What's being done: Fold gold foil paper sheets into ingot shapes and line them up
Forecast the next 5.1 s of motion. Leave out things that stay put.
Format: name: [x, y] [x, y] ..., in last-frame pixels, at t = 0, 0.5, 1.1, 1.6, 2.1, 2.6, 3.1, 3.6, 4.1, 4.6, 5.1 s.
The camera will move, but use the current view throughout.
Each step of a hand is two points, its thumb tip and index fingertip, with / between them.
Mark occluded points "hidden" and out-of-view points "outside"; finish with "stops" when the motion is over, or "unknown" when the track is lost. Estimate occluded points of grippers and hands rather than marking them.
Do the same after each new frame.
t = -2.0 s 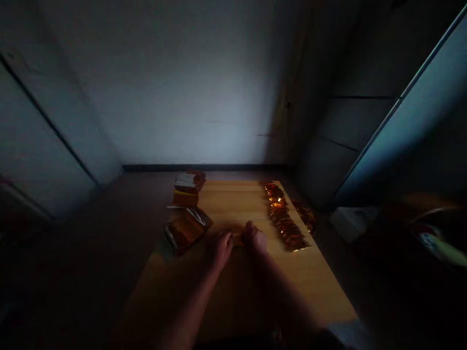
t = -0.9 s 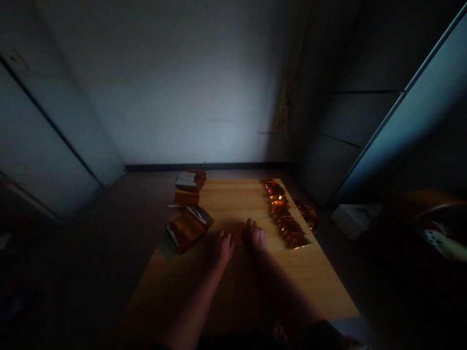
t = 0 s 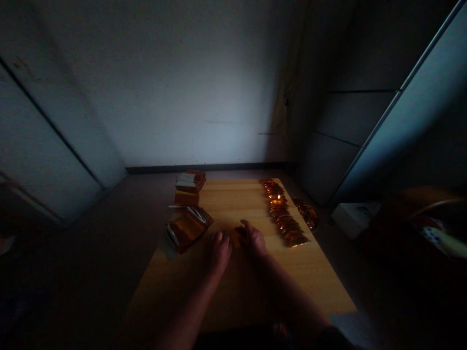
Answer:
left hand: [229, 241]/[228, 240] [227, 242]/[225, 235] [231, 228]/[230, 233] [233, 227]/[231, 234] [234, 229]/[232, 234] [231, 232]/[232, 235] [231, 233]/[233, 234] [228, 236]/[235, 237] [227, 238]/[236, 235] [229, 239]/[236, 235] [227, 242]/[236, 234]
right hand: [241, 236]/[240, 222] [241, 237]/[242, 229] [243, 234]/[245, 231] [249, 226]/[253, 222] [251, 227]/[255, 224] [247, 226]/[246, 227] [249, 226]/[246, 229] [239, 240]/[238, 239] [240, 249]/[234, 243] [237, 250]/[233, 244] [247, 257]/[242, 248]

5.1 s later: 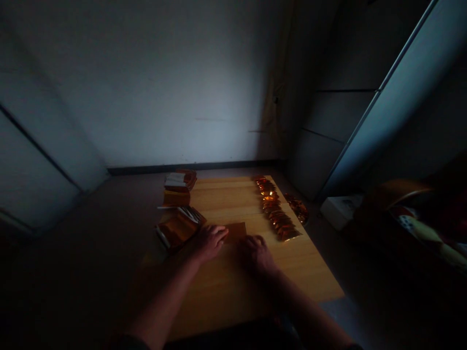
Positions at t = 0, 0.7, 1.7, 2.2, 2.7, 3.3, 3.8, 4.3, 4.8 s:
left hand: [221, 241]/[230, 232] [222, 240]/[229, 232] [222, 237]/[225, 236] [222, 228]/[225, 230] [221, 227]/[225, 229] [219, 227]/[224, 222] [226, 227]/[230, 227] [228, 229]/[231, 235] [224, 237]/[231, 234]
right hand: [241, 254]/[236, 246] [247, 249]/[243, 242] [241, 233]/[239, 234] [241, 224]/[241, 226] [242, 224]/[242, 226] [241, 223]/[242, 224] [240, 224]/[241, 224] [240, 224]/[239, 226] [243, 222]/[241, 223]

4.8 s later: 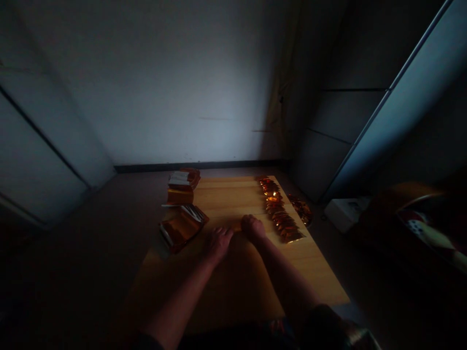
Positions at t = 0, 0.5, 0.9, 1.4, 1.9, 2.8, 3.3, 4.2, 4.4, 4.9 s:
left hand: [227, 236]/[234, 233] [228, 237]/[234, 232] [227, 239]/[233, 235] [227, 239]/[233, 229] [226, 242]/[233, 232] [223, 234]/[223, 223] [225, 232]/[227, 227] [224, 234]/[228, 226] [223, 235]/[229, 228] [227, 233]/[227, 235]
right hand: [246, 222]/[244, 222] [238, 228]/[243, 223] [249, 225]/[246, 225] [234, 225]/[230, 226] [234, 227]/[233, 229] [234, 228]/[232, 230] [234, 229]/[233, 225] [237, 228]/[234, 227] [239, 230]/[235, 230] [237, 234]/[237, 229]

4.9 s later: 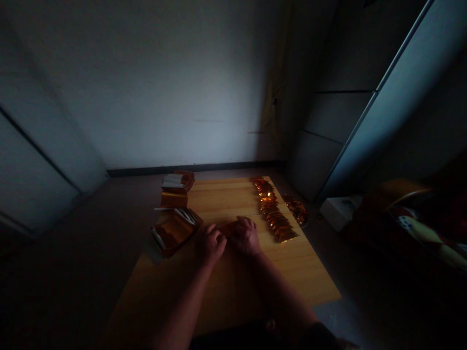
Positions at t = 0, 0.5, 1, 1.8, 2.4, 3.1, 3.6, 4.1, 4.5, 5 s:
right hand: [231, 236]/[231, 231] [242, 231]/[237, 228] [242, 231]/[236, 222] [241, 230]/[238, 232] [239, 234]/[236, 236] [228, 237]/[226, 233] [237, 238]/[232, 229] [237, 235]/[234, 231] [235, 235]/[229, 231] [234, 236]/[231, 235]

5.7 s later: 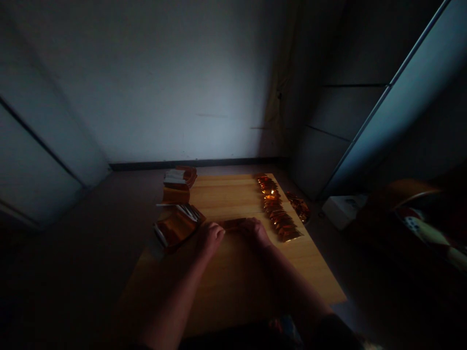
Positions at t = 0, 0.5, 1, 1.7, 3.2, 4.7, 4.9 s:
right hand: [240, 227]/[238, 229] [242, 226]/[240, 226] [243, 226]/[241, 226] [243, 223]/[241, 224] [247, 220]/[250, 218] [243, 228]/[238, 215] [243, 229]/[237, 221]

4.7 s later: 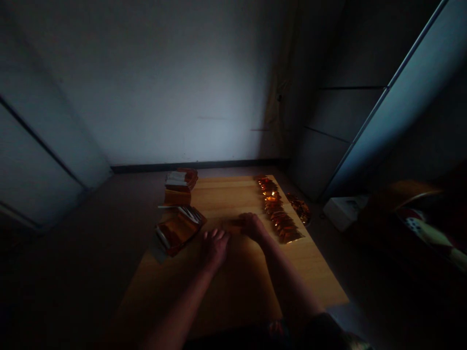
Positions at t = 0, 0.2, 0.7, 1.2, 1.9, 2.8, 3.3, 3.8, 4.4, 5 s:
left hand: [224, 240]/[230, 236] [222, 241]/[230, 234] [222, 240]/[230, 233] [225, 243]/[230, 240] [223, 242]/[227, 243] [222, 248]/[230, 241] [221, 247]/[233, 240] [220, 248]/[232, 242] [234, 252]/[237, 242] [232, 253]/[236, 240]

